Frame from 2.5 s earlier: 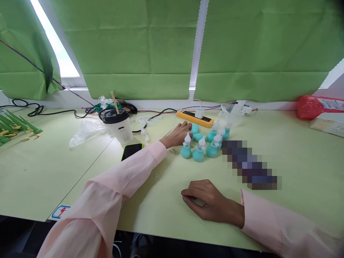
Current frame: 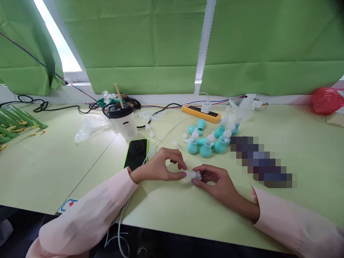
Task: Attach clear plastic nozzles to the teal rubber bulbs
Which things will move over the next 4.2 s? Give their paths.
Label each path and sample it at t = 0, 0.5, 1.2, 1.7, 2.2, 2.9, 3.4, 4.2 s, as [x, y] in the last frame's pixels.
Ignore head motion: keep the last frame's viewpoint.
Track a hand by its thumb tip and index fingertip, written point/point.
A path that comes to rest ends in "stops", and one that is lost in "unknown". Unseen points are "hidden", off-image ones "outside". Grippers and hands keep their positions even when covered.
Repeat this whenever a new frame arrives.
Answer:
teal rubber bulb: [192, 130] [192, 130] [192, 130] [192, 130] [192, 130] [194, 130] [181, 114] [177, 175]
left hand: [184, 173]/[185, 171] [191, 178]/[193, 175] [189, 182]/[194, 173] [193, 186]/[198, 175] [193, 182]/[198, 170] [191, 128]/[197, 122] [182, 121]/[183, 113] [189, 185]/[186, 177]

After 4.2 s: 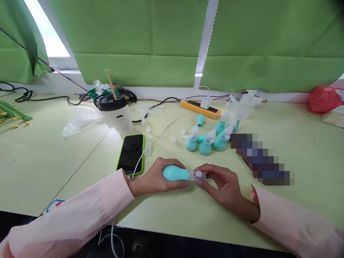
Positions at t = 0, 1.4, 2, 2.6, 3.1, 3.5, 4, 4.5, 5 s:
teal rubber bulb: [174, 173] [177, 182] [185, 180] [181, 174] [180, 173] [195, 166] [211, 174] [207, 176] [206, 178]
clear plastic nozzle connector: [197, 176] [193, 178] [202, 169] [200, 173] [198, 176] [211, 153] [196, 166] [191, 172] [190, 173]
translucent white nozzle tip: [174, 140] [174, 140] [174, 140] [174, 140] [174, 140] [174, 140] [174, 140] [174, 140] [177, 150]
left hand: [187, 185]/[185, 175] [190, 191]/[189, 174] [191, 194]/[189, 175] [183, 184]/[189, 169] [186, 184]/[192, 171] [182, 177]/[189, 156] [161, 175]/[165, 171] [167, 147]/[176, 139] [168, 146]/[171, 141]
right hand: [197, 182]/[196, 174] [192, 181]/[191, 181] [192, 177]/[187, 169] [198, 184]/[195, 169] [196, 183]/[193, 173] [206, 161]/[203, 154] [199, 172]/[196, 165] [193, 179]/[193, 170] [192, 179]/[191, 172]

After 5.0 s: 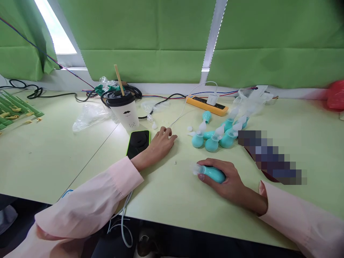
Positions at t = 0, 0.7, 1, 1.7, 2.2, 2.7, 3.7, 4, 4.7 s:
teal rubber bulb: [214, 174] [218, 174] [217, 176] [218, 179] [218, 173] [193, 147] [220, 172] [216, 170] [180, 130]
clear plastic nozzle connector: [198, 169] [200, 167] [200, 167] [202, 170] [201, 170] [180, 135] [201, 162] [198, 161] [179, 122]
translucent white nozzle tip: [185, 146] [191, 163] [192, 163] [195, 167] [194, 168] [174, 128] [192, 157] [190, 156] [177, 117]
left hand: [175, 142]/[177, 137] [191, 165]/[191, 159] [190, 166]/[190, 160] [192, 173]/[191, 166] [192, 174]/[189, 170] [180, 138]/[178, 128] [190, 165]/[197, 155] [192, 167]/[199, 157] [178, 123]/[178, 124]
right hand: [200, 175]/[199, 167] [203, 174]/[202, 165] [204, 175]/[202, 165] [205, 178]/[202, 168] [201, 176]/[200, 173] [201, 171]/[199, 158] [205, 171]/[206, 162] [201, 173]/[203, 165] [200, 168]/[202, 157]

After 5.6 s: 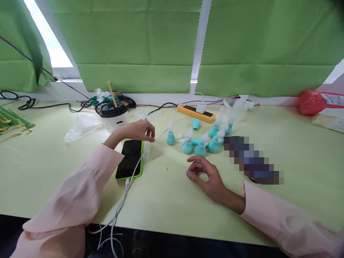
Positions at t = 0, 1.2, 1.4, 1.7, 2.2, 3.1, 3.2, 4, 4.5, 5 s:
clear plastic nozzle connector: [146, 153] [191, 164] [190, 165] [191, 166] [190, 165] [189, 165] [189, 165] [191, 163] stops
tiny clear plastic valve: [167, 169] [165, 167] [165, 166] [178, 163] [184, 167] hidden hidden hidden hidden hidden
left hand: [155, 141]/[155, 139] [168, 173]/[171, 167] [165, 170]/[168, 171] [179, 166]/[182, 163] [183, 169]/[186, 164] [183, 169]/[187, 166] [182, 169]/[187, 166] [182, 176]/[190, 162] [179, 177]/[190, 161] [179, 178]/[193, 161]
right hand: [189, 172]/[188, 164] [190, 163]/[189, 161] [191, 163]/[187, 160] [192, 164]/[187, 160] [193, 163]/[188, 158] [192, 163]/[187, 158] [192, 163]/[186, 159] [193, 160]/[188, 156] [194, 160]/[189, 154] [193, 159]/[191, 154]

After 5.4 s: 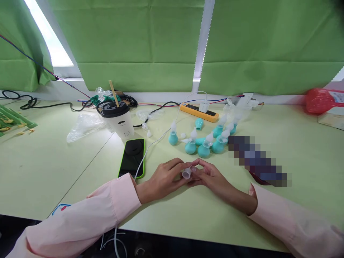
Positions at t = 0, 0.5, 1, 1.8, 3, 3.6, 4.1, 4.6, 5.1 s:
clear plastic nozzle connector: [188, 173] [183, 168] [180, 167] [179, 160] [184, 170] [185, 173] [187, 179] [190, 179] [188, 159]
teal rubber bulb: [199, 124] [199, 124] [200, 118] [203, 105] [202, 175] [200, 175] [202, 179] [204, 178] [203, 163]
translucent white nozzle tip: [183, 136] [183, 136] [183, 136] [183, 136] [183, 136] [183, 136] [188, 129] [194, 119] [202, 106]
left hand: [191, 181]/[192, 166] [185, 173]/[189, 164] [181, 171]/[185, 167] [181, 164]/[180, 154] [188, 175]/[190, 173] [185, 177]/[192, 173] [184, 130]/[191, 129] [183, 135]/[189, 135] [195, 115]/[210, 107]
right hand: [191, 167]/[189, 166] [214, 149]/[206, 143] unknown

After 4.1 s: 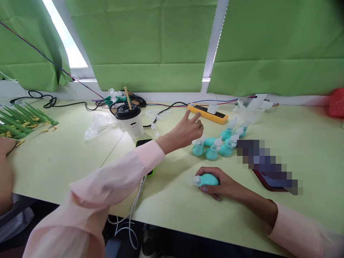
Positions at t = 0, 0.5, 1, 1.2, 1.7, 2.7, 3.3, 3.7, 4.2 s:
clear plastic nozzle connector: [194, 181] [198, 180] [195, 161] [192, 159] [204, 160] [198, 175] stops
teal rubber bulb: [209, 181] [211, 180] [210, 166] [207, 162] [218, 165] [215, 181] stops
translucent white nozzle tip: [196, 130] [203, 122] [212, 111] [195, 128] [188, 141] [188, 174] [191, 170] [191, 172] [190, 173]
left hand: [192, 133]/[199, 133] [191, 136]/[197, 137] [204, 120]/[219, 113] [194, 132]/[202, 125] [187, 146]/[193, 140] [194, 183]/[186, 172] [191, 176]/[194, 169] [191, 176]/[192, 172] [192, 181]/[191, 175]
right hand: [200, 189]/[198, 180] [202, 190]/[200, 182] [200, 169]/[200, 161] [199, 165]/[197, 156] [207, 166]/[208, 160] [206, 183]/[203, 174] [206, 183]/[205, 174] [207, 185]/[205, 174] [204, 185]/[204, 178]

